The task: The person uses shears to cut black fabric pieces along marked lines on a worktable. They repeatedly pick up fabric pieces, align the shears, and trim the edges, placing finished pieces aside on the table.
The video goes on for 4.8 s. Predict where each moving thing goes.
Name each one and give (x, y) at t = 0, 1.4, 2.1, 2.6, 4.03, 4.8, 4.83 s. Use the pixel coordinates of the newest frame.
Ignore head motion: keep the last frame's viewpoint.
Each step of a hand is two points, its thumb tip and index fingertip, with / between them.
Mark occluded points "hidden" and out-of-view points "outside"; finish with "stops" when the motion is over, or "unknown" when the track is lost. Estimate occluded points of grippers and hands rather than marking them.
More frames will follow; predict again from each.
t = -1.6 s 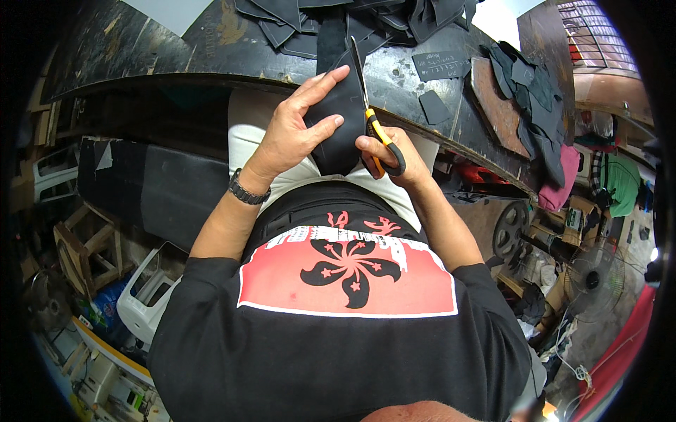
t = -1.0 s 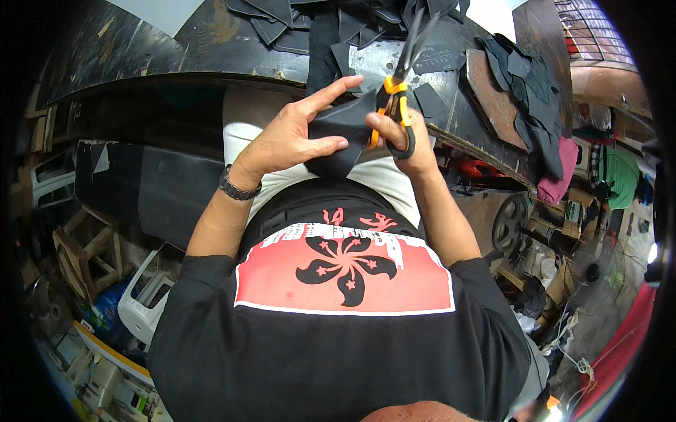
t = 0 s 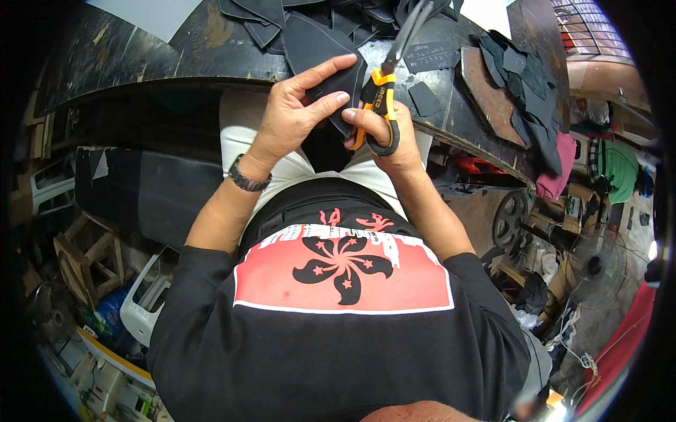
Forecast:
shears with yellow and black handles: (382, 78) (341, 123) (344, 123) (346, 130) (343, 119) (345, 124) (345, 124)
small black fabric piece: (322, 61) (276, 45) (278, 45) (278, 44) (290, 62) (298, 73) (299, 74)
left hand: (342, 97)/(344, 56) (313, 69)/(289, 22) (320, 76)/(299, 25) (319, 74)/(298, 22) (320, 82)/(297, 36) (329, 94)/(301, 45) (329, 95)/(302, 45)
right hand: (346, 112)/(351, 112) (330, 153)/(342, 162) (331, 154)/(340, 159) (336, 159)/(346, 167) (329, 147)/(343, 158) (328, 149)/(345, 162) (328, 151)/(346, 163)

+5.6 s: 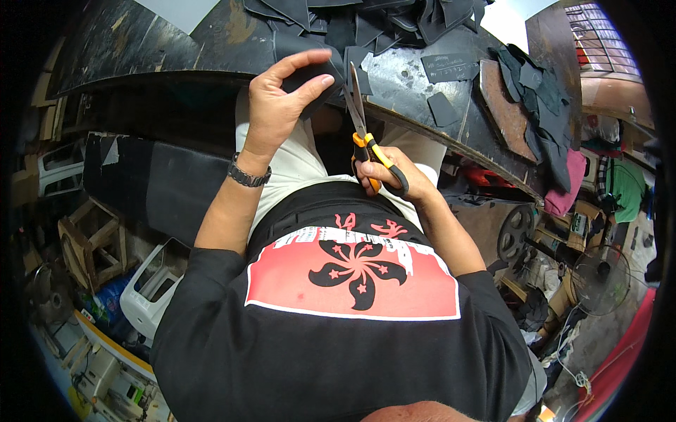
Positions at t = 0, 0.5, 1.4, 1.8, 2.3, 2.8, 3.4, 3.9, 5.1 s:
small black fabric piece: (311, 72) (319, 73) (315, 69) (323, 78) (324, 77) (331, 88) (332, 98) (333, 99) (343, 118)
left hand: (330, 83)/(325, 51) (337, 98)/(330, 44) (329, 89)/(322, 46) (334, 95)/(325, 40) (334, 90)/(321, 41) (339, 95)/(327, 42) (336, 94)/(331, 55) (338, 99)/(330, 55) (350, 119)/(350, 75)

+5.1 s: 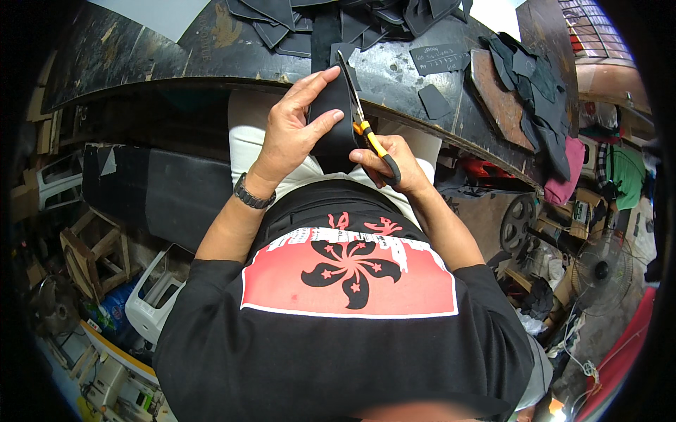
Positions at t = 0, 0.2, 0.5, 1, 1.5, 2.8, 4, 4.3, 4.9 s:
shears with yellow and black handles: (362, 124) (362, 128) (376, 113) (516, 99) (516, 96) (562, 83) (536, 53) (547, 86) (481, 71)
small black fabric piece: (333, 116) (334, 116) (277, 5) outside stops
large black fabric sheet with marked outlines: hidden hidden hidden hidden hidden (529, 76) (498, 63) (516, 32) (416, 43)
left hand: (341, 116)/(337, 72) (341, 116)/(337, 71) outside (298, 26)/outside (272, 18)/(271, 10) (423, 105)/(437, 85) (481, 38)/(490, 24) outside (351, 40)/(351, 23)
right hand: (349, 154)/(366, 164) (351, 156)/(369, 166) (358, 139)/(366, 148) (491, 94)/(488, 97) (493, 89)/(495, 90) (544, 84)/(555, 98) (502, 54)/(505, 53) (512, 80)/(516, 84) (450, 91)/(457, 93)

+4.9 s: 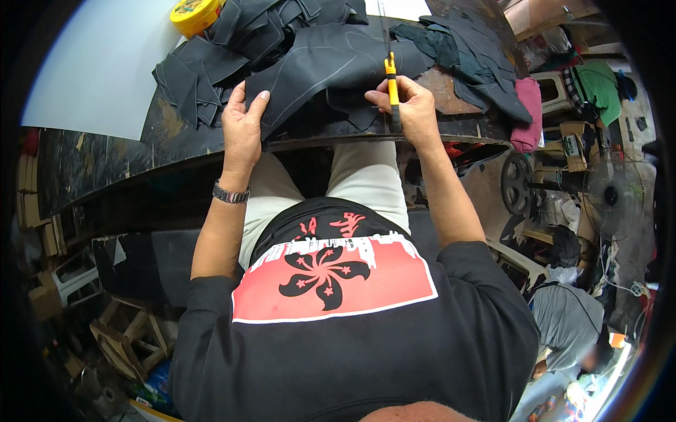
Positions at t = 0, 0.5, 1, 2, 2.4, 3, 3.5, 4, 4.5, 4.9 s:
shears with yellow and black handles: (391, 63) (411, 69) (420, 75) (383, 63) (394, 66) (411, 66) (393, 73) (321, 123) stops
large black fabric sheet with marked outlines: (322, 69) (326, 76) (356, 41) (288, 76) (289, 85) (243, 65) (223, 90) (225, 95) stops
left hand: (267, 92)/(264, 76) (291, 96)/(294, 56) outside (279, 132)/(271, 93) (286, 136)/(279, 90) (228, 74)/(177, 39) (270, 93)/(250, 66) (277, 101)/(254, 69) (282, 105)/(257, 73) (284, 104)/(260, 72)
right hand: (369, 96)/(379, 94) (382, 86)/(387, 85) (389, 85)/(393, 85) (364, 95)/(371, 89) (369, 89)/(375, 85) (381, 80)/(384, 77) (362, 100)/(362, 98) (310, 152)/(318, 155) (309, 151)/(318, 158) (311, 153)/(323, 161)

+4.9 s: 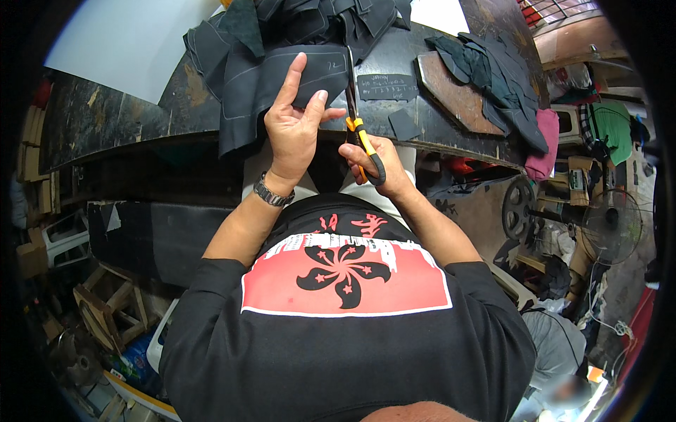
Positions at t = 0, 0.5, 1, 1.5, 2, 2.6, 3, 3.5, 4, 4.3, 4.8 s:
shears with yellow and black handles: (355, 122) (351, 126) (355, 119) (382, 111) (373, 131) (389, 174) (432, 160) (375, 158) (378, 161) stops
large black fabric sheet with marked outlines: (264, 76) (263, 78) (264, 82) (227, 71) (310, 78) (305, 87) (299, 87) (306, 93) stops
left hand: (323, 93)/(303, 55) (324, 94)/(304, 56) (326, 100)/(304, 60) (214, 55)/(193, 38) (324, 97)/(311, 52) (340, 109)/(315, 56) (334, 106)/(306, 55) (338, 113)/(316, 63) (338, 113)/(316, 63) (341, 113)/(317, 62) (343, 119)/(320, 66)
right hand: (339, 147)/(348, 157) (334, 151)/(344, 164) (336, 145)/(346, 156) (362, 135)/(373, 147) (364, 156)/(370, 167) (390, 205)/(391, 200) (409, 196)/(405, 187) (370, 191)/(378, 188) (371, 190)/(381, 192) (368, 195)/(379, 192) (370, 196)/(373, 192)

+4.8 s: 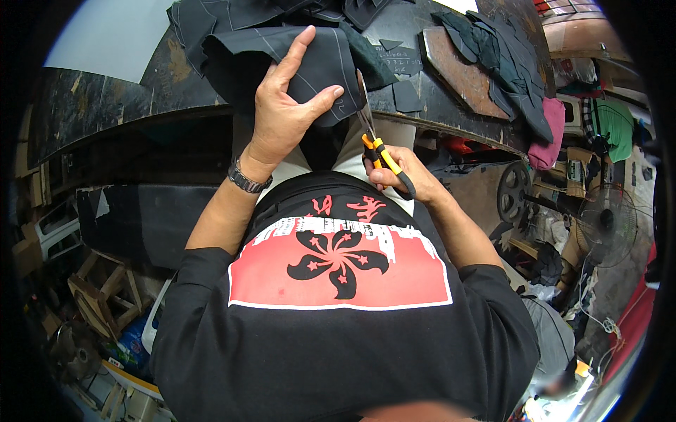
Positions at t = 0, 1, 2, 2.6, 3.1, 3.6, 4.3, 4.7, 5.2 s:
shears with yellow and black handles: (373, 142) (373, 153) (361, 135) (361, 135) (358, 132) (358, 125) (361, 132) stops
large black fabric sheet with marked outlines: (296, 65) (293, 65) (285, 61) (283, 64) (283, 65) (286, 66) (285, 75) stops
left hand: (339, 93)/(315, 34) (333, 92)/(308, 32) (316, 91)/(292, 35) (318, 94)/(291, 35) (320, 95)/(293, 37) (325, 98)/(296, 38) (307, 98)/(276, 44) (303, 93)/(270, 44) (300, 94)/(269, 45)
right hand: (366, 176)/(369, 171) (361, 182)/(373, 185) (356, 164)/(367, 172) (353, 167)/(360, 170) (348, 164)/(366, 172) (349, 156)/(362, 167) (352, 161)/(358, 171) (347, 158)/(358, 168) (344, 165)/(361, 176)

